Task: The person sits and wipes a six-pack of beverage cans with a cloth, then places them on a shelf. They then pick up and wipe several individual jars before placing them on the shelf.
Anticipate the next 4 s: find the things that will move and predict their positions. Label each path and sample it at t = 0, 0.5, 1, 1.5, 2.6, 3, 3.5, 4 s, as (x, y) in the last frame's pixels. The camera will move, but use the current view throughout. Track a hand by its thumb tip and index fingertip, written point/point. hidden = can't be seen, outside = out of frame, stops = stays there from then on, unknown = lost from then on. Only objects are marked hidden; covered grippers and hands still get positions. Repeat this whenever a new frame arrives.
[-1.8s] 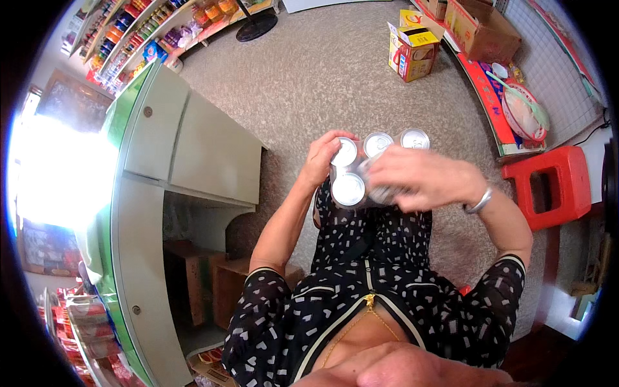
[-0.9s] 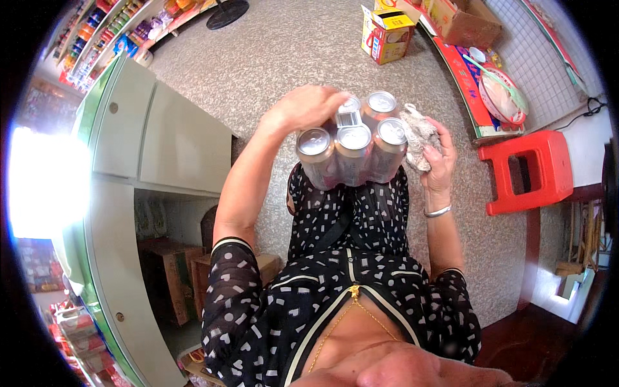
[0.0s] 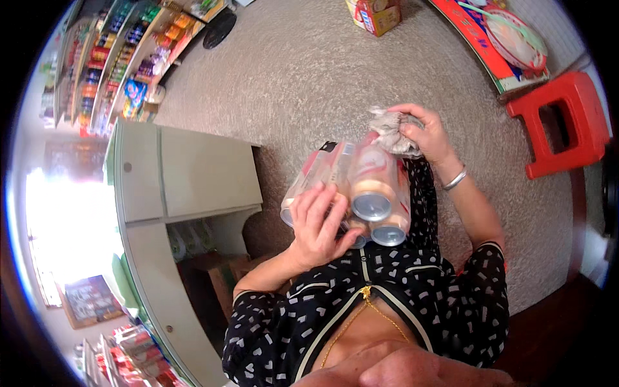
shrink-wrapped six-pack of red and gold cans: (350, 192) (344, 204) (352, 201) (347, 198) (353, 204) (357, 174) (360, 167) (352, 162)
crumpled grey-white cloth: (394, 133) (331, 189) (304, 219) (346, 171) (311, 186) (359, 115) (351, 124) (405, 140)
left hand: (359, 229)/(345, 200) (367, 253)/(365, 246) (371, 256)/(369, 250) (370, 251)/(370, 242) (383, 250)/(394, 211) (375, 224)/(380, 169) (321, 194)/(319, 176) (331, 102)/(356, 109)
right hand: (399, 135)/(384, 119) (335, 178)/(314, 176) (320, 209)/(301, 212) (359, 166)/(343, 159) (319, 192)/(302, 185) (367, 115)/(358, 105) (351, 117)/(343, 113) (412, 136)/(406, 114)

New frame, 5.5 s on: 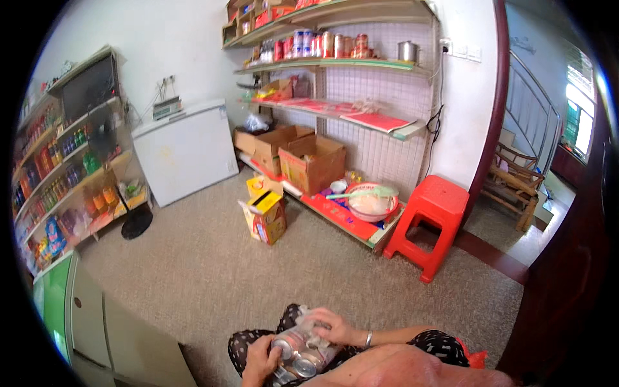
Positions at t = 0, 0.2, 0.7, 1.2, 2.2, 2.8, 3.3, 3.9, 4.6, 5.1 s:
shrink-wrapped six-pack of red and gold cans: (302, 356) (290, 364) (309, 361) (295, 356) (267, 306) (273, 312) (274, 313) (268, 308) stops
crumpled grey-white cloth: (311, 329) (288, 345) (337, 329) (324, 318) (258, 330) (262, 281) (255, 291) (260, 320) (292, 284) (273, 266)
left hand: (281, 349)/(276, 336) (275, 349)/(276, 344) outside/(271, 359) (246, 366)/(243, 357) (227, 295)/(232, 286) (232, 295)/(240, 292) (240, 288)/(249, 285) (236, 284)/(245, 281) (232, 290)/(242, 286) (255, 333)/(243, 327)
right hand: (313, 332)/(305, 319) (300, 351)/(289, 337) (339, 324)/(333, 315) (329, 310)/(318, 304) (274, 341)/(253, 333) (260, 278)/(248, 271) (265, 295)/(252, 287) (277, 330)/(257, 330) (303, 279)/(292, 268) (282, 262)/(272, 263)

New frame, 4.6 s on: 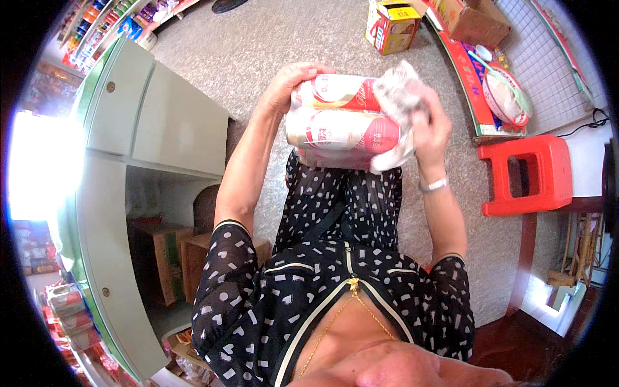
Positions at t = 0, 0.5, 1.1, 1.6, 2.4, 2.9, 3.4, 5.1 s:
shrink-wrapped six-pack of red and gold cans: (345, 122) (343, 115) (375, 127) (380, 169) (376, 157) (373, 142) (367, 150) (375, 149)
crumpled grey-white cloth: (399, 106) (382, 71) (425, 177) (452, 155) (443, 146) (433, 139) (407, 133) (443, 139)
left hand: (316, 74)/(331, 75) (314, 139)/(305, 124) (367, 83)/(359, 92) (412, 133)/(385, 126) (343, 154)/(329, 117) (338, 139)/(328, 110) (338, 142)/(325, 113) (327, 115)/(333, 113)
right hand: (415, 111)/(410, 88) (398, 73)/(383, 68) (439, 144)/(426, 133) (459, 149)/(462, 133) (445, 131)/(446, 118) (443, 104)/(444, 85) (410, 156)/(407, 129) (442, 160)/(442, 135)

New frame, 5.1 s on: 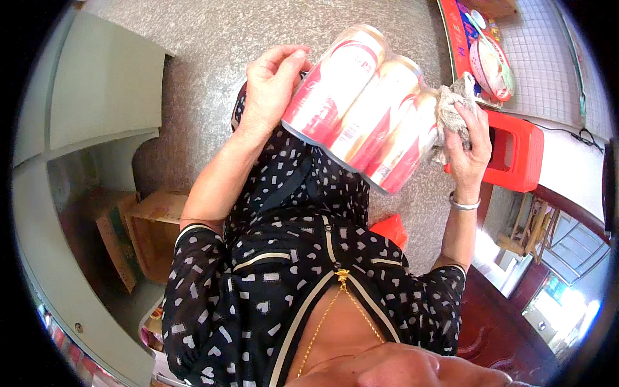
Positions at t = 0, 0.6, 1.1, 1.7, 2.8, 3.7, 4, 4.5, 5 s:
shrink-wrapped six-pack of red and gold cans: (366, 108) (360, 109) (354, 90) (351, 97) (360, 93) (360, 104) (360, 104) (358, 95) (369, 89)
crumpled grey-white cloth: (453, 114) (411, 167) (391, 136) (434, 110) (296, 123) (445, 69) (445, 74) (446, 80) (465, 90)
left hand: (301, 53)/(308, 51) (292, 52)/(295, 47) (310, 66)/(299, 31) (303, 87)/(288, 46) (288, 79)/(299, 64) (289, 83)/(296, 75) (291, 84)/(292, 67) (281, 65)/(306, 47) (305, 71)/(319, 31)
right hand: (446, 138)/(453, 109) (398, 172)/(414, 160) (398, 150)/(404, 127) (417, 135)/(430, 115) (323, 143)/(305, 125) (443, 65)/(442, 50) (435, 96)/(418, 85) (451, 102)/(438, 83) (458, 115)/(460, 96)

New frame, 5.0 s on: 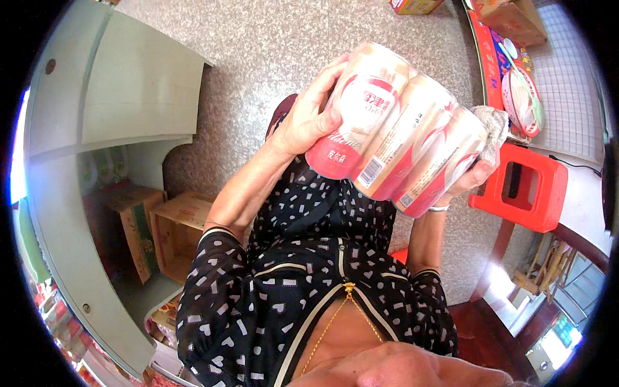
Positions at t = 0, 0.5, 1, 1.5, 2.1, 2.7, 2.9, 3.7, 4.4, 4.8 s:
shrink-wrapped six-pack of red and gold cans: (397, 131) (400, 135) (390, 148) (387, 150) (396, 152) (398, 158) (401, 151) (404, 150) (389, 160) (393, 155)
crumpled grey-white cloth: (490, 134) (490, 146) (428, 139) (393, 75) (394, 129) (386, 98) (420, 82) (463, 116) (371, 94) (372, 127)
left hand: (335, 115)/(352, 67) (367, 149)/(345, 65) (350, 176)/(331, 101) (352, 162)/(336, 93) (366, 164)/(349, 104) (358, 174)/(343, 112) (365, 170)/(347, 108) (368, 156)/(353, 102) (361, 154)/(342, 106) (361, 153)/(341, 107)
right hand: (481, 160)/(486, 139) (476, 183)/(484, 150) (433, 175)/(427, 135) (396, 111)/(386, 75) (410, 152)/(399, 116) (398, 148)/(387, 106) (418, 120)/(410, 85) (458, 132)/(452, 107) (391, 147)/(378, 108) (390, 171)/(380, 127)

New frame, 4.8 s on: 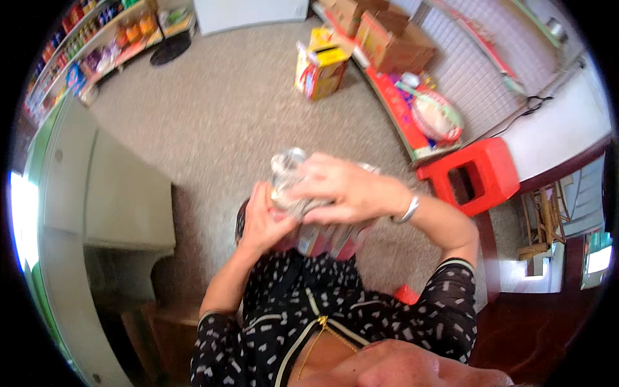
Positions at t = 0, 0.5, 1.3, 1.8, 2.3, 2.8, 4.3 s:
shrink-wrapped six-pack of red and gold cans: (324, 208) (325, 210) (324, 208) (323, 199) (317, 190) (318, 185) (322, 217)
crumpled grey-white cloth: (293, 189) (309, 192) (305, 191) (396, 168) (371, 166) (306, 199) (302, 225)
left hand: (301, 214)/(280, 188) (304, 219)/(280, 188) (301, 218)/(278, 189) (302, 197)/(283, 173) (301, 167)/(293, 151) (295, 162)/(290, 154) (281, 159)/(297, 167)
right hand: (314, 211)/(299, 187) (323, 202)/(308, 182) (322, 211)/(306, 188) (387, 181)/(395, 157) (356, 200)/(363, 176) (323, 221)/(313, 211) (324, 243)/(299, 227)

